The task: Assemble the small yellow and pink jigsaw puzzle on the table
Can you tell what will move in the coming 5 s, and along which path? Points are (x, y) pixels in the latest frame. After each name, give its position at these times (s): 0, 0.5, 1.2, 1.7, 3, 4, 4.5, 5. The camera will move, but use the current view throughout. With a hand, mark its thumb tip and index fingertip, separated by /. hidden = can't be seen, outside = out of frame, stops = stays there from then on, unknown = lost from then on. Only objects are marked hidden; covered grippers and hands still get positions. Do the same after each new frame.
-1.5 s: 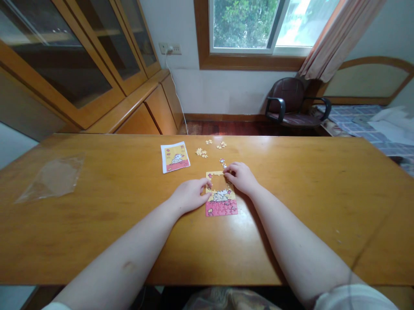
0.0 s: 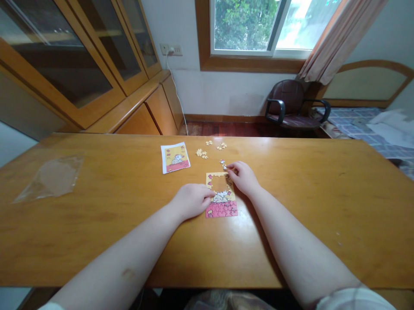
white patterned puzzle piece: (224, 167) (228, 167) (233, 167) (236, 172) (223, 190) hidden hidden (224, 191)
left hand: (209, 197)/(216, 197) (206, 191)/(213, 189) (203, 188)/(210, 187) (206, 190)/(213, 189) (228, 229)/(233, 204) (227, 222)/(231, 199) (225, 213)/(228, 193) (211, 187)/(212, 174)
right hand: (229, 171)/(226, 169) (223, 176)/(220, 167) (236, 169)/(230, 169) (236, 171)/(239, 172) (225, 187)/(222, 188) (227, 182)/(224, 179) (223, 177)/(223, 166) (221, 174)/(223, 162)

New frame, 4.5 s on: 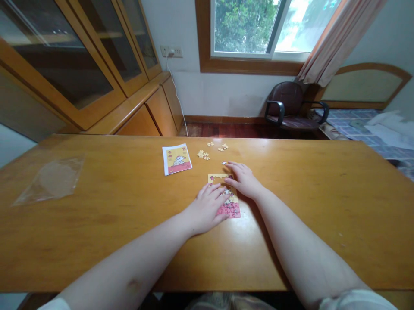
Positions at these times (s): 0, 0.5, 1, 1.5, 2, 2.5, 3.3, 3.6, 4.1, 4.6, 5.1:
white and red puzzle piece: (224, 163) (224, 162) (231, 167) (238, 169) (235, 173) (236, 175) (223, 186) (221, 189) stops
left hand: (228, 214)/(231, 194) (214, 189)/(215, 175) (214, 190)/(216, 177) (213, 189)/(215, 179) (211, 184)/(214, 178) (210, 183)/(214, 179) (217, 204)/(217, 178) (217, 204)/(217, 179) (217, 204)/(218, 179) (218, 204)/(219, 196) (218, 205)/(220, 196)
right hand: (226, 179)/(225, 167) (224, 175)/(225, 164) (232, 171)/(229, 169) (240, 170)/(237, 170) (239, 175)/(236, 172) (237, 176)/(240, 175) (224, 186)/(222, 185) (222, 188)/(220, 189) (221, 189)/(220, 190) stops

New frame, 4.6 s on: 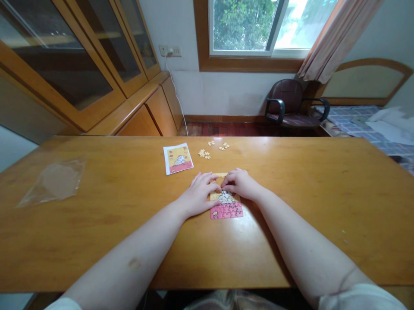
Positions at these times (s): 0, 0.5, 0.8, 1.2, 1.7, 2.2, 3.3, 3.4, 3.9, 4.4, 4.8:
bunch of yellow puzzle pieces: (204, 154) (204, 154) (204, 154) (204, 154) (204, 154) (204, 154) (221, 159) (227, 161) (236, 163) hidden hidden
yellow puzzle piece: (212, 143) (212, 143) (212, 143) (212, 143) (212, 143) (212, 143) (212, 143) (212, 143) (212, 143) (211, 143) (221, 151)
left hand: (220, 202)/(221, 195) (220, 203)/(222, 195) (220, 203)/(222, 196) (219, 203)/(224, 195) (215, 187)/(218, 182) (213, 182)/(216, 180) stops
right hand: (223, 189)/(222, 189) (223, 190)/(222, 189) (224, 188)/(224, 187) (225, 189)/(225, 190) (233, 169)/(232, 168) (218, 151)/(223, 140) (219, 162)/(212, 157) (226, 162)/(219, 158) (229, 163)/(227, 154) (204, 153)/(207, 142) (226, 163)/(221, 155)

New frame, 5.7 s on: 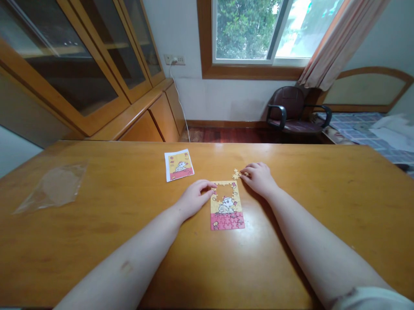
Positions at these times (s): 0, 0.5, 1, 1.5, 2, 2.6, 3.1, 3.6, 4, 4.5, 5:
yellow puzzle piece: (241, 174) (241, 176) (239, 181) (238, 184) (231, 191) (234, 193) (233, 192) (233, 194) stops
left hand: (213, 191)/(216, 189) (212, 192)/(216, 189) (212, 192)/(216, 190) (213, 192)/(216, 190) (213, 192)/(216, 190) (231, 218)/(229, 195) (261, 264)/(249, 220) stops
right hand: (241, 175)/(241, 174) (241, 176)/(243, 176) (239, 183)/(242, 182) (239, 187)/(241, 186) (233, 193)/(232, 192) (238, 194)/(238, 193) (239, 193)/(237, 193) (238, 196)/(236, 193) (237, 196)/(235, 194) (234, 196)/(232, 194) (235, 195)/(233, 197)

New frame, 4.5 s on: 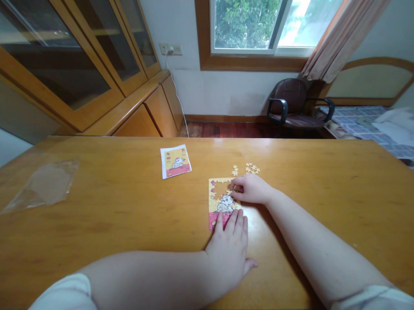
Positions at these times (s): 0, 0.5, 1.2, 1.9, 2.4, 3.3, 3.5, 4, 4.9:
yellow puzzle piece: hidden hidden hidden (248, 173) (246, 175) (234, 182) (232, 185) (230, 192) (224, 199)
left hand: (261, 260)/(248, 218) (261, 260)/(248, 218) (259, 260)/(247, 219) (263, 273)/(253, 265) (263, 274)/(253, 267) (261, 268)/(253, 261) (260, 265)/(252, 258) (260, 265)/(252, 256) (258, 264)/(249, 255)
right hand: (233, 194)/(231, 192) (234, 193)/(232, 194) (237, 182)/(236, 186) (251, 174)/(249, 175) (247, 179)/(247, 178) (237, 184)/(234, 183) (235, 190)/(231, 188) (232, 197)/(231, 196) (229, 201)/(227, 199)

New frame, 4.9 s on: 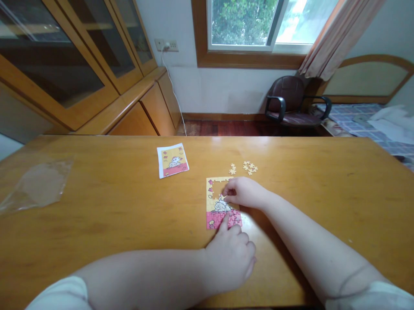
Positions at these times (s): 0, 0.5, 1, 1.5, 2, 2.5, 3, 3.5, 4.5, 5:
right hand: (227, 200)/(225, 198) (219, 200)/(217, 199) (217, 199)/(216, 199) (219, 200)/(216, 201) (224, 186)/(223, 186) (234, 173)/(230, 173) (239, 171)/(236, 172) (248, 166)/(243, 163) (240, 170)/(237, 169) (242, 171)/(237, 169)

